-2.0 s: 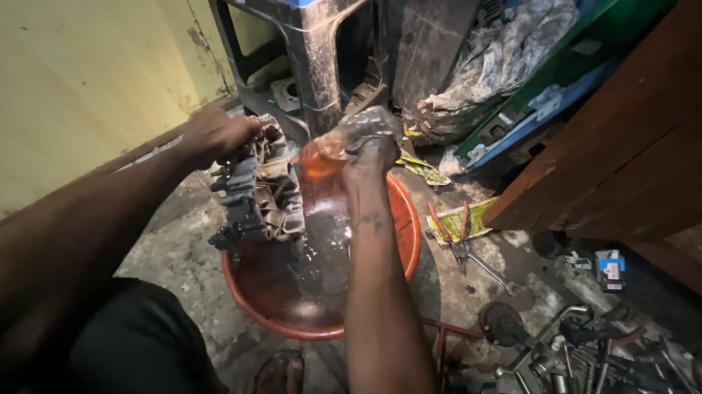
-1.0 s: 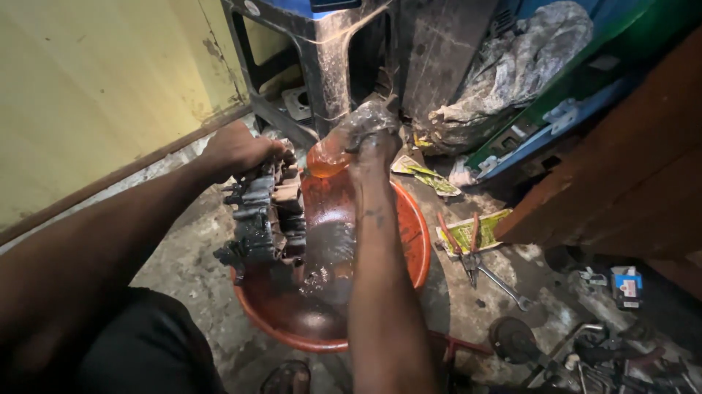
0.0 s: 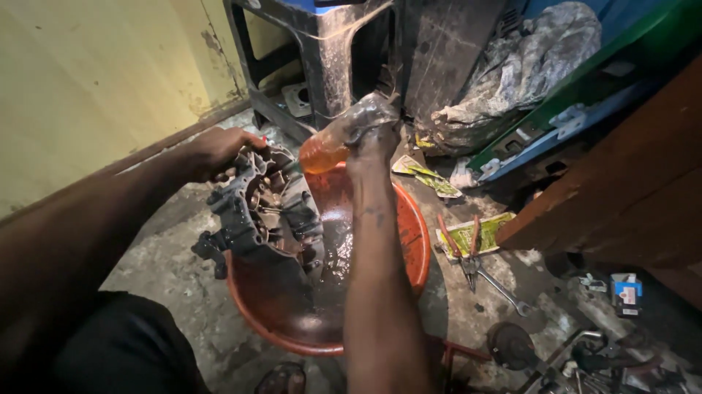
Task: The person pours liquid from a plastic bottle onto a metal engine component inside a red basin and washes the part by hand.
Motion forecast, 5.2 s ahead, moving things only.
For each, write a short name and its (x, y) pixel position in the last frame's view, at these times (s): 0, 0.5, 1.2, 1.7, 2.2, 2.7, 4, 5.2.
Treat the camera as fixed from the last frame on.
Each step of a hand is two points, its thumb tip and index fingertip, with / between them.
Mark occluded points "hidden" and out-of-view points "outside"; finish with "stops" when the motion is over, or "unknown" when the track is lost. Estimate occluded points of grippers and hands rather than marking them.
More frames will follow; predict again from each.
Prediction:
metal engine crankcase half: (267, 211) (258, 215) (270, 201) (269, 205) (270, 204) (267, 200) (272, 198) (288, 212)
clear plastic bottle of orange liquid: (347, 135) (368, 148) (362, 153) (352, 150) (351, 161) (330, 157) (335, 167) (349, 171)
left hand: (256, 143)/(256, 159) (302, 141)/(279, 143) (255, 133)/(252, 143) (252, 135)/(251, 149) (249, 134)/(246, 152) (248, 133)/(256, 147) (279, 130)/(253, 145) (311, 141)/(286, 147)
right hand: (381, 105)/(376, 105) (400, 142)/(395, 134) (391, 142)/(394, 134) (380, 129)/(379, 129) (376, 141)/(374, 140) (354, 143)/(353, 140) (364, 153)/(363, 151) (381, 155)/(378, 153)

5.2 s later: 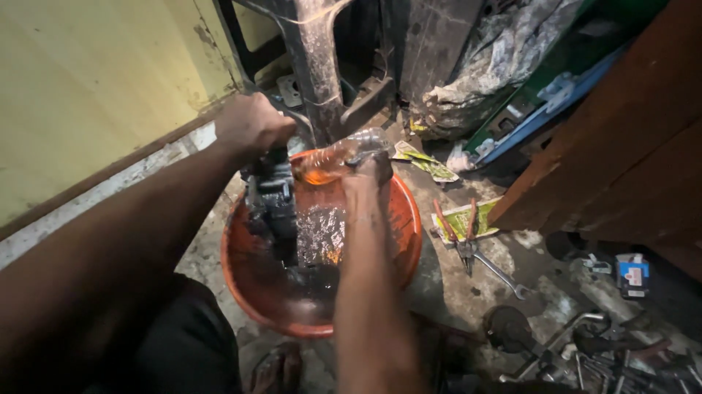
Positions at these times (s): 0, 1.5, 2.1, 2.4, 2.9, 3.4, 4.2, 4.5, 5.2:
metal engine crankcase half: (272, 197) (256, 193) (253, 188) (250, 180) (248, 180) (253, 186) (246, 171) (243, 172) (266, 188)
clear plastic bottle of orange liquid: (340, 158) (354, 136) (347, 133) (338, 136) (341, 137) (354, 141) (346, 141) (346, 144) (343, 147)
left hand: (292, 125)/(268, 132) (230, 141)/(220, 162) (224, 138)/(216, 158) (220, 132)/(213, 150) (231, 128)/(223, 147) (279, 116)/(258, 131) (240, 107)/(228, 129) (239, 105)/(228, 125) (292, 109)/(273, 115)
right hand: (371, 140)/(368, 138) (393, 130)/(378, 119) (384, 143)/(378, 114) (364, 127)/(360, 111) (355, 110)/(356, 125) (398, 120)/(389, 121) (376, 126)/(371, 119) (376, 116)/(364, 120) (372, 130)/(367, 127)

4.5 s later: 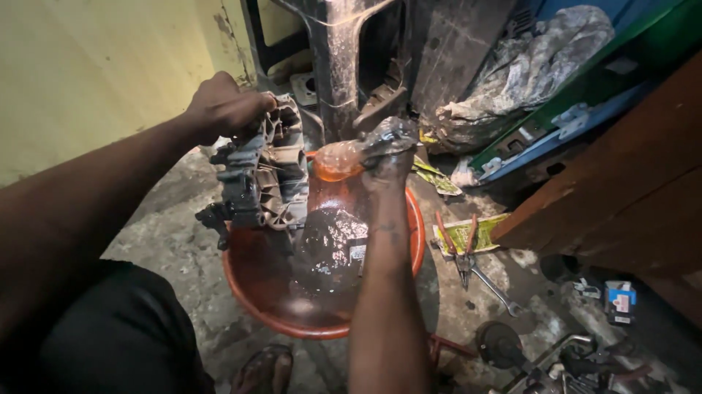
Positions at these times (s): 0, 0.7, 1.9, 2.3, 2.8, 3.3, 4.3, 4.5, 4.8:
metal engine crankcase half: (263, 170) (284, 188) (268, 162) (271, 154) (268, 159) (266, 161) (276, 182) stops
clear plastic bottle of orange liquid: (363, 151) (358, 153) (347, 172) (345, 170) (327, 151) (339, 155) (352, 152) (352, 152) (356, 140)
left hand: (267, 103)/(252, 122) (319, 113)/(299, 117) (275, 99)/(233, 121) (277, 95)/(230, 117) (283, 101)/(240, 119) (289, 96)/(254, 120) (343, 110)/(306, 119) (342, 111)/(303, 115) (314, 114)/(297, 121)
right hand: (395, 127)/(384, 129) (389, 140)/(384, 136) (382, 143)/(375, 145) (377, 140)/(372, 143) (371, 121)/(355, 120) (367, 127)/(362, 125) (389, 124)/(389, 135) (386, 126)/(380, 128) (390, 120)/(387, 120)

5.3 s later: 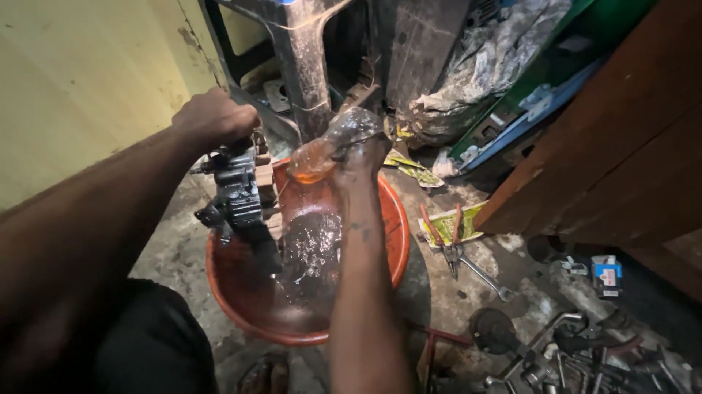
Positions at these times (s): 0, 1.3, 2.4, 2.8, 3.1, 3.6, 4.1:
metal engine crankcase half: (241, 197) (244, 215) (251, 230) (251, 228) (248, 230) (248, 233) (247, 217)
clear plastic bottle of orange liquid: (333, 147) (356, 130) (311, 130) (311, 127) (314, 129) (313, 141) (339, 153)
left hand: (252, 119)/(230, 124) (233, 146)/(235, 162) (243, 157)/(246, 175) (244, 160)/(249, 175) (247, 157)/(240, 174) (247, 157)/(248, 172) (252, 165)/(258, 165)
right hand: (360, 118)/(357, 119) (391, 117)/(386, 111) (352, 102)/(345, 106) (352, 101)/(346, 101) (356, 102)/(348, 104) (363, 107)/(347, 106) (387, 133)/(375, 132)

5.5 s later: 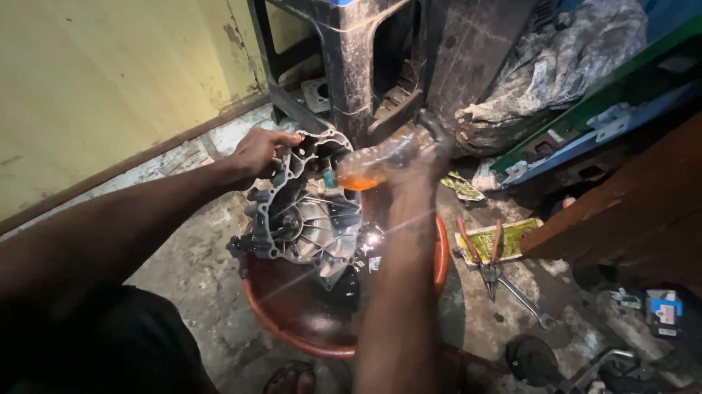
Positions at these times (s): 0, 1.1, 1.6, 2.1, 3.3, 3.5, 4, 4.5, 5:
metal engine crankcase half: (305, 206) (305, 199) (299, 214) (292, 213) (288, 209) (284, 200) (288, 208) (287, 205) (287, 196)
clear plastic bottle of orange liquid: (386, 156) (385, 159) (395, 158) (392, 171) (395, 178) (415, 163) (370, 157) (381, 158) (367, 159)
left hand: (293, 139)/(301, 145) (308, 138)/(290, 156) (314, 153)/(313, 156) (323, 159)/(295, 158) (341, 154)/(324, 134) (326, 142)/(304, 142) (324, 142)/(296, 124) (326, 145)/(299, 136) (325, 138)/(296, 135)
right hand: (435, 122)/(422, 109) (443, 127)/(427, 121) (457, 137)/(444, 129) (430, 140)/(424, 143) (428, 140)/(425, 134) (446, 129)/(443, 121) (375, 127)/(372, 120) (403, 117)/(395, 116) (397, 118)/(396, 119)

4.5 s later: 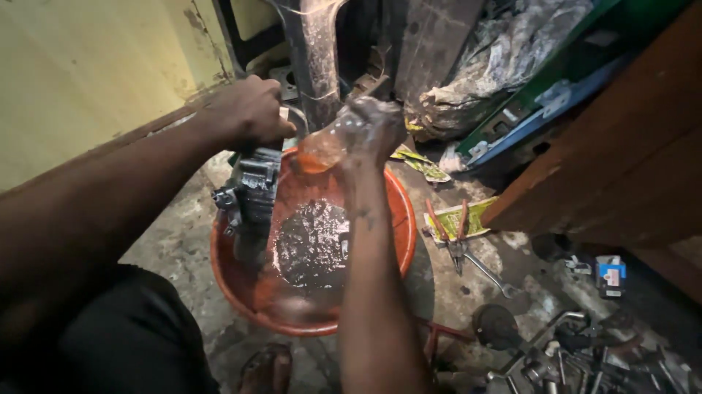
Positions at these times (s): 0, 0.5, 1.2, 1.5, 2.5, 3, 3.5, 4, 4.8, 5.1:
metal engine crankcase half: (254, 188) (254, 180) (253, 195) (255, 199) (282, 177) (308, 178) (313, 199) (293, 206) (298, 203) (297, 202)
clear plastic bottle of orange liquid: (344, 138) (332, 140) (368, 102) (366, 117) (372, 72) (351, 39) (345, 91) (391, 123) (380, 109) (371, 103)
left hand: (290, 127)/(263, 119) (289, 120)/(260, 119) (280, 137)/(261, 128) (285, 127)/(247, 103) (290, 120)/(285, 133) (279, 130)/(280, 134) (284, 162)/(289, 157) (280, 170)/(283, 164) (280, 160)/(283, 162) (277, 162)/(280, 166)
right hand: (363, 96)/(356, 95) (360, 99)/(359, 99) (397, 70)/(394, 72) (412, 87)/(403, 83) (387, 33)/(395, 18) outside (337, 56)/(358, 41) (433, 96)/(435, 93) (385, 75)/(398, 74) (373, 73)/(389, 70)

